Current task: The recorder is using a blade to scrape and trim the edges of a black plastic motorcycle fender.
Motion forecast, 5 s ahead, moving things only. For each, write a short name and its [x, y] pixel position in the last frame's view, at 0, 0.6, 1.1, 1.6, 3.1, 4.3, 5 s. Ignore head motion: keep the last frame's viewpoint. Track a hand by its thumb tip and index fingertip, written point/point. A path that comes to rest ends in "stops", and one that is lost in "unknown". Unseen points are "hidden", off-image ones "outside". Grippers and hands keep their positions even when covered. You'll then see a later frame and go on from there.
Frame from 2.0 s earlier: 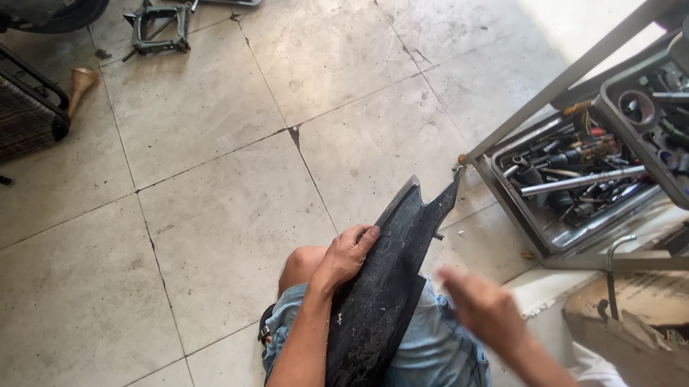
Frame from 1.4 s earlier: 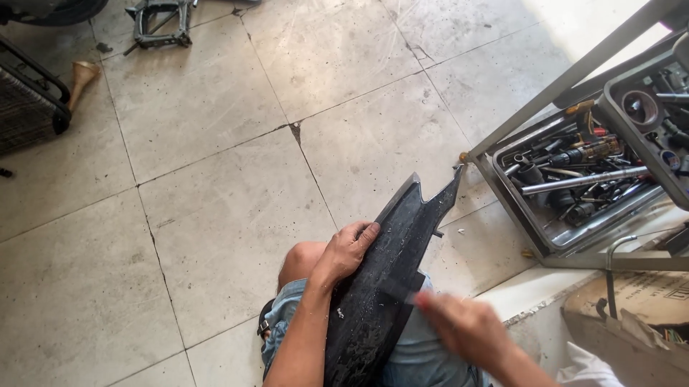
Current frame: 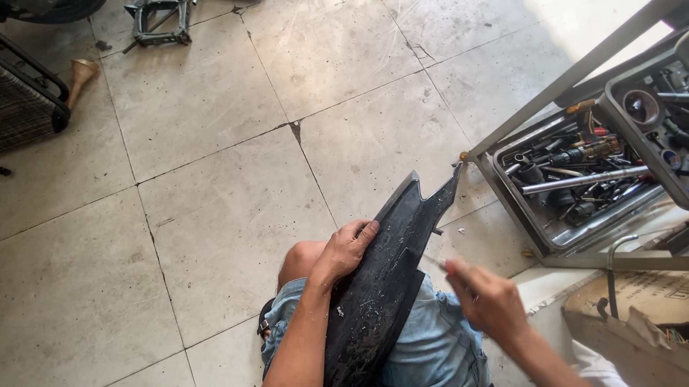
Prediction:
red utility knife: [448, 267] [458, 255] [419, 310] [477, 245] [451, 237] [436, 267] [438, 264]
left hand: [376, 225]/[376, 230] [376, 226]/[375, 230] [377, 228]/[375, 231] [362, 219]/[355, 208] [379, 222]/[364, 211] [366, 228]/[365, 220] [366, 228]/[363, 220]
right hand: [449, 277]/[446, 263] [457, 266]/[454, 250] [429, 315]/[417, 300] [479, 253]/[474, 234] [458, 255]/[454, 228] [447, 276]/[436, 262] [450, 274]/[437, 260]

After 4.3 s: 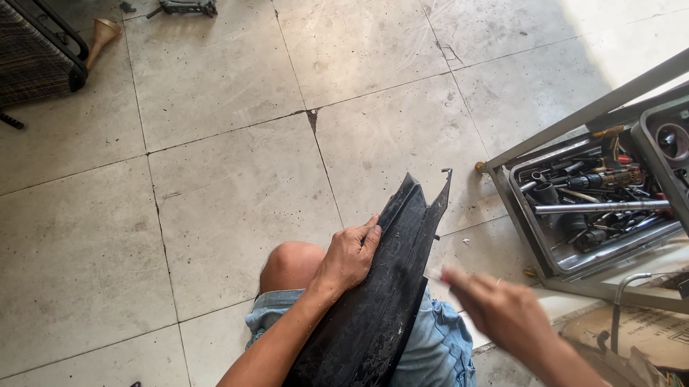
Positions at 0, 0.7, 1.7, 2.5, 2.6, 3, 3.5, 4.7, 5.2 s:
black plastic motorcycle fender: [371, 312] [370, 312] [373, 310] [373, 309] [372, 309] [373, 304] [378, 288] [360, 280] [230, 150]
red utility knife: [446, 277] [448, 274] [451, 274] [428, 321] [439, 280] [450, 235] [430, 260] [453, 272] [451, 229]
left hand: [377, 230]/[376, 220] [377, 230]/[374, 219] [377, 230]/[375, 219] [375, 228]/[374, 218] [374, 228]/[374, 219] [371, 227]/[371, 220] [359, 224]/[360, 215] [364, 252]/[332, 226] [122, 43]/[185, 61]
right hand: [457, 288]/[446, 272] [460, 287]/[447, 270] [465, 287]/[454, 268] [442, 338]/[427, 309] [448, 289]/[438, 274] [455, 243]/[447, 235] [441, 276]/[427, 262] [442, 294]/[457, 264] [455, 233]/[436, 232]

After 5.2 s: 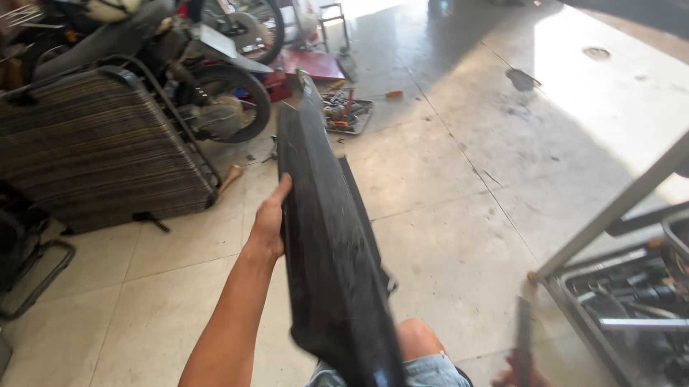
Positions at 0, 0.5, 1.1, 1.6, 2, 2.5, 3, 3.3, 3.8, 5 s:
black plastic motorcycle fender: [328, 242] [378, 355] [401, 357] [402, 340] [413, 333] [416, 328] [412, 325] [414, 324] [416, 328] [414, 342]
red utility knife: [522, 349] [520, 350] [446, 322] [454, 327] outside [421, 376] [441, 334] [422, 356] [451, 335] [473, 295]
left hand: [286, 178]/[312, 187] [340, 315]/[339, 301] [346, 380]/[313, 323] [363, 365]/[356, 352] outside/[361, 358] outside/[369, 372] outside/[370, 365] outside/[373, 360] outside/[375, 369] outside/[358, 375]
right hand: [528, 355]/[506, 351] [393, 344]/[393, 335] [438, 345]/[437, 319] [463, 357]/[454, 316] outside/[419, 383] outside/[420, 370] [448, 340]/[441, 329] [428, 363]/[424, 352] [453, 343]/[447, 333] [470, 295]/[473, 311]

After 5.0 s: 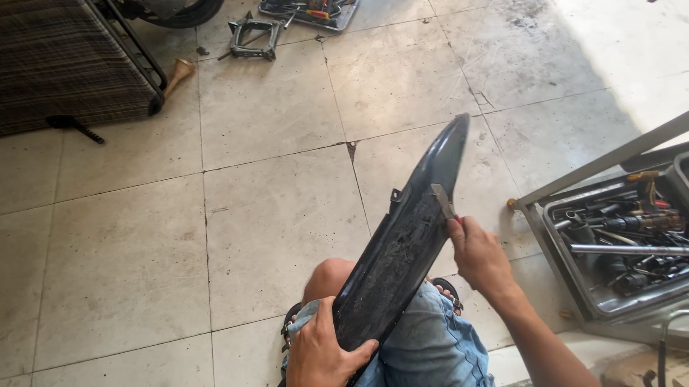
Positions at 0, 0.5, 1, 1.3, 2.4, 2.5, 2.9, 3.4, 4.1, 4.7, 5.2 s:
red utility knife: [455, 220] [419, 268] [419, 263] [423, 264] [424, 264] [439, 238] [414, 282] [417, 275] [429, 245] [406, 304] [427, 277]
right hand: [454, 221]/[453, 236] [417, 276]/[424, 285] [415, 269]/[423, 281] [424, 263]/[432, 273] [422, 270]/[430, 284] [434, 239]/[446, 259] [407, 288]/[423, 300] [414, 283]/[427, 294] [427, 247]/[437, 264] [399, 313]/[418, 320] [425, 284]/[436, 295]

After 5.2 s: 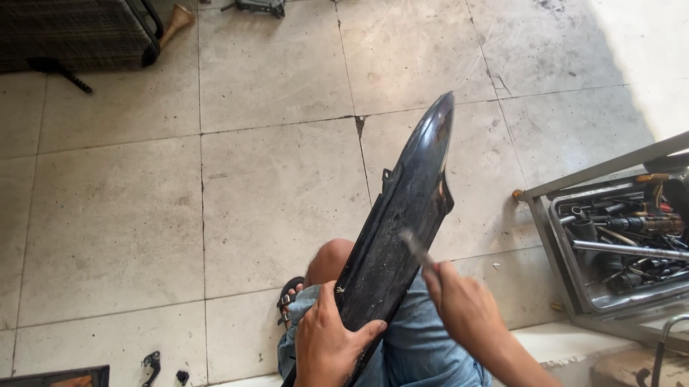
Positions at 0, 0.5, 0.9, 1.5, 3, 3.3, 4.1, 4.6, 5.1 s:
red utility knife: [431, 267] [424, 269] [418, 269] [422, 269] [410, 278] [417, 248] [421, 234] [419, 234] [414, 242]
left hand: [381, 327]/[338, 291] [335, 293]/[336, 287] [330, 294]/[334, 282] [330, 297]/[336, 284] [333, 299]/[334, 283] stops
right hand: [428, 273]/[437, 285] [422, 280]/[437, 289] [417, 275]/[427, 286] [417, 275]/[425, 289] [407, 287]/[417, 297] [414, 256]/[425, 265] [414, 240]/[431, 255] [415, 241]/[425, 255] [410, 251]/[420, 262]

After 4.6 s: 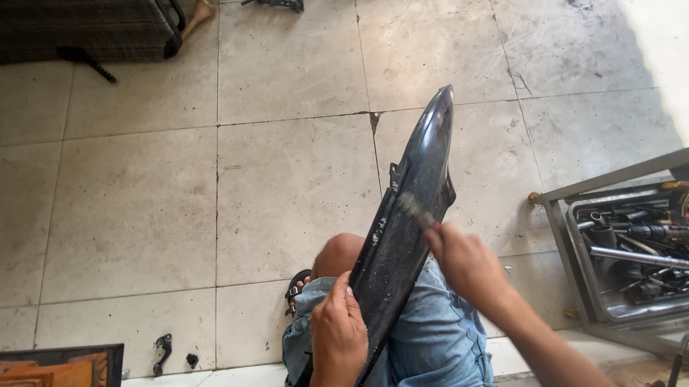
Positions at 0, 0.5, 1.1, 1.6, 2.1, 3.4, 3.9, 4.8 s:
red utility knife: [434, 227] [428, 235] [424, 239] [420, 257] [418, 267] [414, 277] stops
right hand: [429, 234]/[439, 248] [424, 244]/[433, 256] [420, 248]/[429, 264] [414, 267]/[429, 279] [414, 273]/[428, 284] [411, 286]/[426, 299] [408, 289]/[427, 302] [414, 290]/[431, 302]

